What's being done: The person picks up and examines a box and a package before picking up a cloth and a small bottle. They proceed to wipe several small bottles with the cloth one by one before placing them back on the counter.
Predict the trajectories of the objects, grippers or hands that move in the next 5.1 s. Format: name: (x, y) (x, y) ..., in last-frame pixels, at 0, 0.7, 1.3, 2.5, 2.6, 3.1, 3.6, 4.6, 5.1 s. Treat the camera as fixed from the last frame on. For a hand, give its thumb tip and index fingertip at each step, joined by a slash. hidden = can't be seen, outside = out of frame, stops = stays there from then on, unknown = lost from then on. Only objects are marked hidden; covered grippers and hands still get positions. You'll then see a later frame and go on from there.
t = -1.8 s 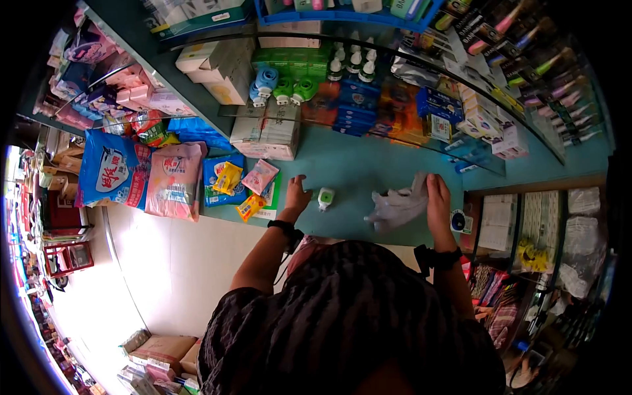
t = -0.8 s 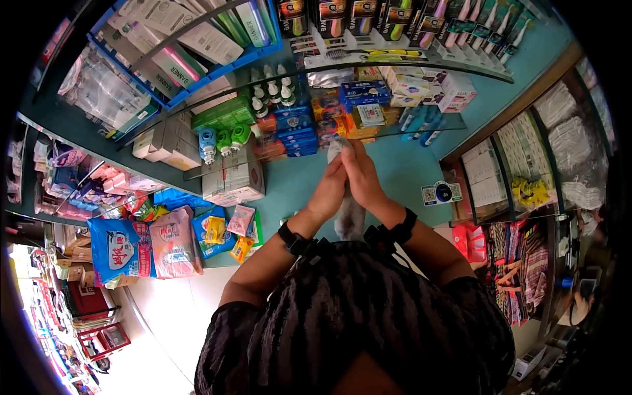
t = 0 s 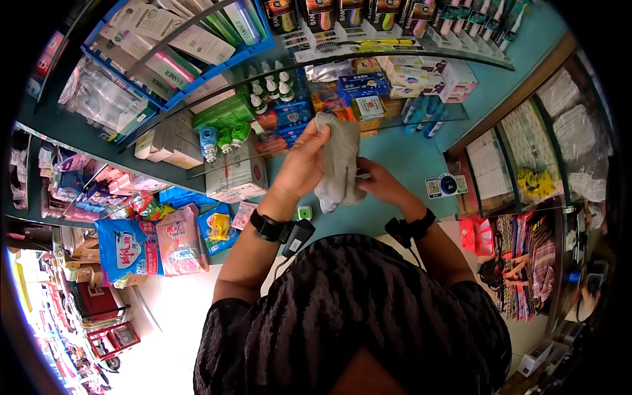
grey cloth: (339, 163) (332, 161) (348, 147) (369, 187) (370, 199) (359, 182) (374, 163) (407, 179) (392, 149)
small green bottle with white cap: (285, 91) (285, 91) (285, 91) (285, 91) (285, 91) (285, 91) (285, 91) (286, 95) (354, 128)
left hand: (322, 126)/(335, 120) (290, 132)/(298, 126) (287, 131)/(287, 112) (331, 177)/(339, 172) (332, 185)/(335, 175) (327, 192)/(321, 172) (385, 208)/(385, 194) (290, 90)/(280, 83) (349, 128)/(349, 110)
right hand: (355, 180)/(349, 164) (385, 149)/(382, 137) (420, 130)/(426, 96) (422, 170)/(406, 171) (411, 192)/(402, 186) (400, 197)/(398, 175) (393, 156)/(381, 146) (415, 174)/(409, 170) (382, 170)/(385, 149)

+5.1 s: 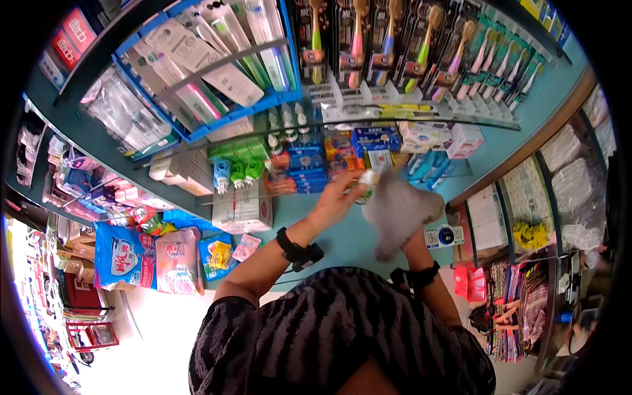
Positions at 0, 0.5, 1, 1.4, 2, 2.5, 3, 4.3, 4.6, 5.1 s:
grey cloth: (399, 210) (384, 198) (390, 193) (385, 198) (376, 209) (377, 211) (364, 221) (375, 234) (371, 222) (391, 212)
small green bottle with white cap: (365, 186) (364, 215) (367, 208) (366, 206) (359, 206) (359, 211) (344, 221) (274, 260) stops
left hand: (362, 187)/(364, 170) (365, 223)/(364, 199) (369, 217)/(371, 197) (352, 209)/(360, 197) (349, 211)/(356, 203) (359, 219)/(350, 196) (343, 225)/(333, 208) (274, 259)/(274, 254) (268, 257)/(262, 245) (277, 151)/(269, 140)
right hand: (388, 229)/(393, 210) (371, 204)/(373, 190) (374, 202)/(376, 188) (370, 207)/(362, 194) (363, 210)/(358, 195) (367, 217)/(368, 198) (366, 201)/(351, 203) (402, 217)/(390, 208) (398, 203)/(387, 195) (413, 194)/(400, 187)

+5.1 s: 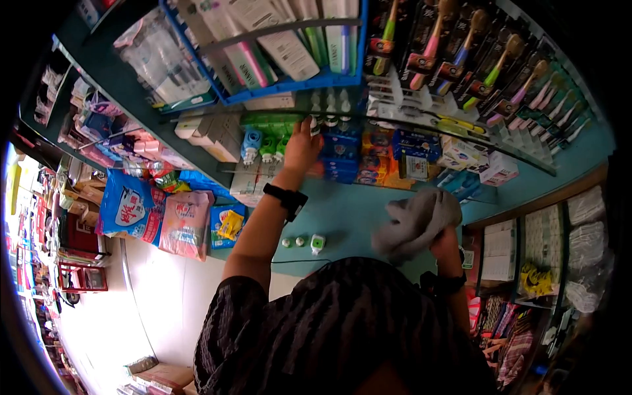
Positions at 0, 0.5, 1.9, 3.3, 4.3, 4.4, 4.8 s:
grey cloth: (418, 223) (422, 215) (416, 202) (403, 219) (414, 215) (412, 222) (426, 226)
small green bottle with white cap: (314, 126) (319, 134) (401, 222) (395, 204) (299, 217) (300, 222) (296, 228)
left hand: (317, 134)/(311, 120) (325, 128)/(329, 123) (404, 233)/(409, 216) (395, 221)/(401, 190) (304, 222)/(301, 212) (305, 226)/(302, 217) (297, 228)/(299, 223)
right hand: (443, 211)/(431, 201) (439, 203)/(427, 196) (410, 209)/(414, 195) (417, 198)/(408, 188) (437, 204)/(428, 195) (438, 206)/(430, 198) (451, 213)/(442, 203)

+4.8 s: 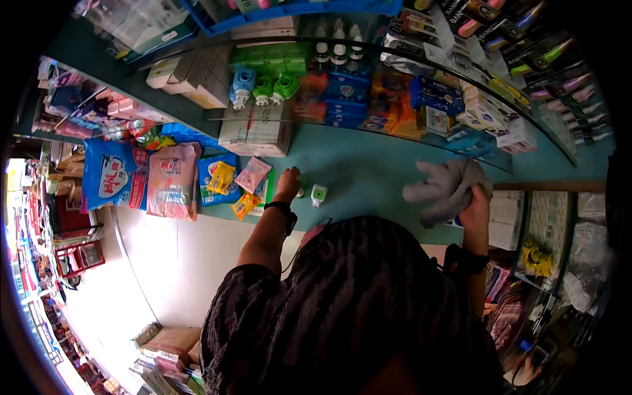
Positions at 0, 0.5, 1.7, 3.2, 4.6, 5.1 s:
grey cloth: (447, 189) (447, 181) (446, 157) (477, 164) (452, 191) (457, 200)
small green bottle with white cap: (339, 54) (339, 54) (425, 120) (472, 181) (310, 162) (313, 173)
left hand: (297, 179)/(299, 173) (308, 167)/(310, 163) (414, 107)/(415, 98) (451, 191)/(463, 159) (315, 167)/(309, 152) (313, 172)/(315, 166)
right hand: (477, 180)/(465, 166) (475, 171)/(465, 160) (455, 159)/(444, 145) (474, 168)/(467, 155) (466, 189)/(462, 178) (480, 198)/(474, 187)

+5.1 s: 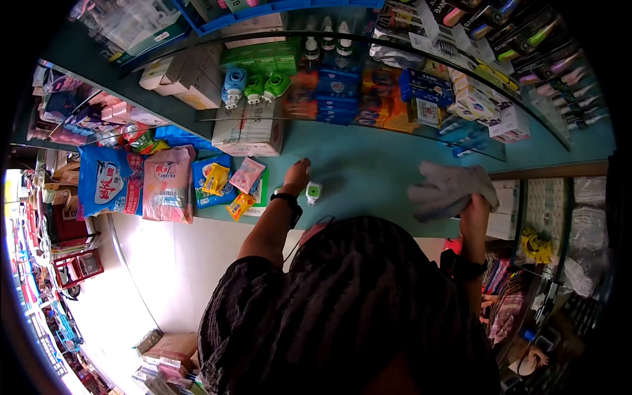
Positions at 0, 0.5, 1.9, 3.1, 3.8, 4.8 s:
grey cloth: (451, 190) (445, 181) (457, 178) (455, 160) (463, 162) (454, 176)
small green bottle with white cap: (311, 47) (311, 47) (311, 36) (457, 153) (451, 158) (426, 187)
left hand: (307, 170)/(308, 163) (309, 174)/(309, 167) (325, 44)/(321, 33) (463, 167)/(462, 139) (457, 161)/(456, 147) (431, 189)/(437, 174)
right hand: (475, 186)/(468, 176) (469, 174)/(464, 162) (475, 180)/(471, 162) (466, 149)/(454, 135) (456, 164)/(454, 148) (446, 177)/(447, 160)

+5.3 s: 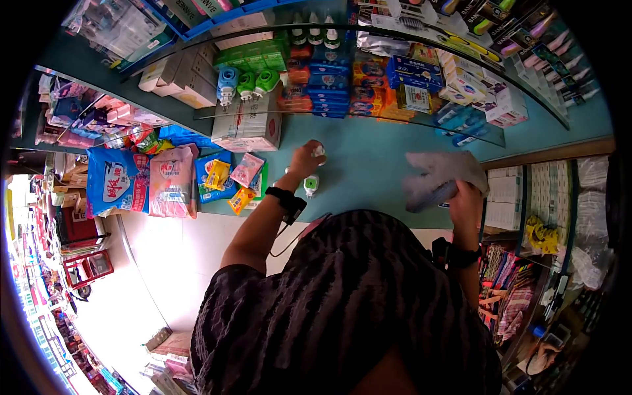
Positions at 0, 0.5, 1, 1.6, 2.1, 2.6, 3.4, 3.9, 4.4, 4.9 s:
grey cloth: (444, 178) (455, 190) (444, 174) (442, 163) (446, 157) (430, 126) (460, 150) (445, 159) stops
small green bottle with white cap: (332, 38) (332, 38) (332, 38) (332, 38) (336, 40) (423, 103) (435, 152) (438, 143) (434, 140) (426, 139)
left hand: (324, 158)/(321, 146) (318, 165)/(319, 160) (318, 148)/(319, 145) (322, 40)/(321, 38) (339, 38)/(335, 29) (422, 109)/(423, 97) (433, 173)/(445, 138) (432, 151)/(446, 127) (433, 148)/(438, 121) (425, 151)/(433, 126)
right hand: (453, 178)/(451, 168) (467, 192)/(471, 180) (465, 169)/(461, 158) (460, 160)/(457, 150) (457, 156)/(454, 146) (421, 129)/(421, 112) (453, 156)/(449, 139) (439, 156)/(433, 139) (450, 149)/(447, 135) (444, 151)/(440, 134)

